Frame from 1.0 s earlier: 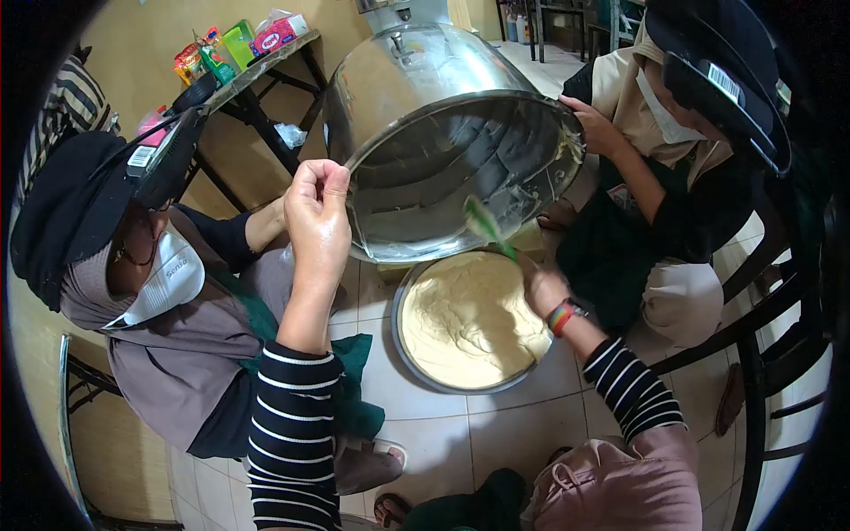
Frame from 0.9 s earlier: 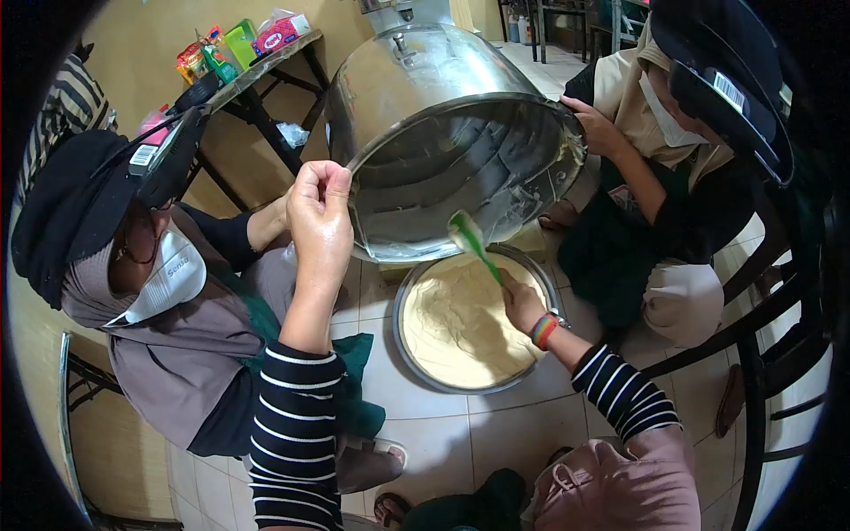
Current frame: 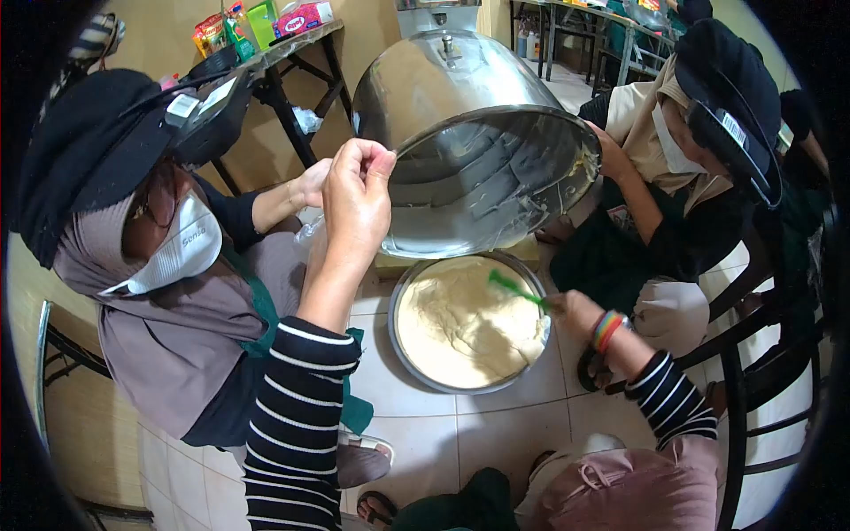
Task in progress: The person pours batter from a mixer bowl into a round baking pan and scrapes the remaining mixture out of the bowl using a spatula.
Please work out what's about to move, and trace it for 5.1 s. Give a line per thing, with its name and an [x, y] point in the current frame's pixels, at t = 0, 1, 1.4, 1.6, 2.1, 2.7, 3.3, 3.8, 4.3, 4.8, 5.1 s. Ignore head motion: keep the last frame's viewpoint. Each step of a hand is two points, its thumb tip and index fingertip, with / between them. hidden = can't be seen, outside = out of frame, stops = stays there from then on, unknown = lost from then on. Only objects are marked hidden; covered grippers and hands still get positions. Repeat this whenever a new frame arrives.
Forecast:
large stainless steel mixer bowl: [475, 149] [459, 148] [466, 151] [466, 146] [497, 171] [486, 149] [474, 149] [470, 148] [467, 142] [464, 140] [458, 142]
green spatula: [523, 292] [501, 278] [489, 257] [441, 264] [510, 249] [500, 91] [423, 114] [403, 111] hidden hidden hidden
left hand: [388, 154]/[379, 159] [390, 157]/[380, 162] [399, 158]/[388, 162] [396, 154]/[385, 159] [374, 106]/[368, 111] [363, 100]/[365, 94] [378, 96]/[378, 90] [375, 107]/[381, 95] stops
right hand: [553, 311]/[541, 302] [529, 268]/[532, 269] [515, 247]/[517, 245] [479, 256]/[478, 255] [548, 288]/[542, 270] [519, 116]/[514, 117] [445, 129]/[449, 130] [416, 112]/[420, 113] [442, 100]/[445, 102] [523, 107]/[524, 107] [475, 104]/[473, 91]

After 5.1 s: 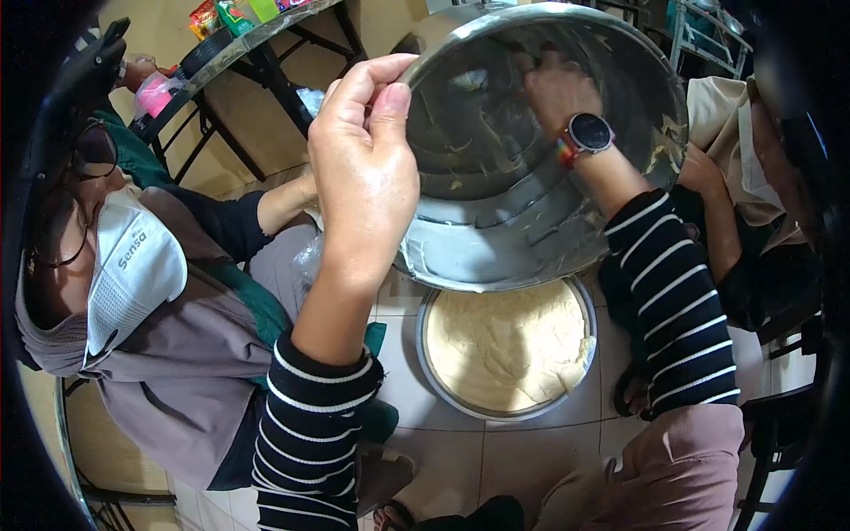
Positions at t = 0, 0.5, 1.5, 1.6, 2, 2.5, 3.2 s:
large stainless steel mixer bowl: [534, 146] [547, 146] [557, 149] [562, 149] [579, 155] [577, 163] [555, 216]
green spatula: hidden [495, 162] [485, 203] [462, 207] [438, 199] [428, 221] [599, 366]
left hand: [401, 85]/[408, 68] [416, 91]/[426, 77] [416, 91]/[425, 76] [424, 87]/[434, 70] [421, 87]/[432, 73] [417, 95]/[420, 78] [415, 423]/[412, 403]
right hand: [538, 81]/[534, 65] [512, 193]/[514, 186] [500, 229]/[498, 227] [477, 236]/[476, 230] [459, 227]/[447, 210] [448, 252]/[436, 237] [621, 407]/[620, 387]

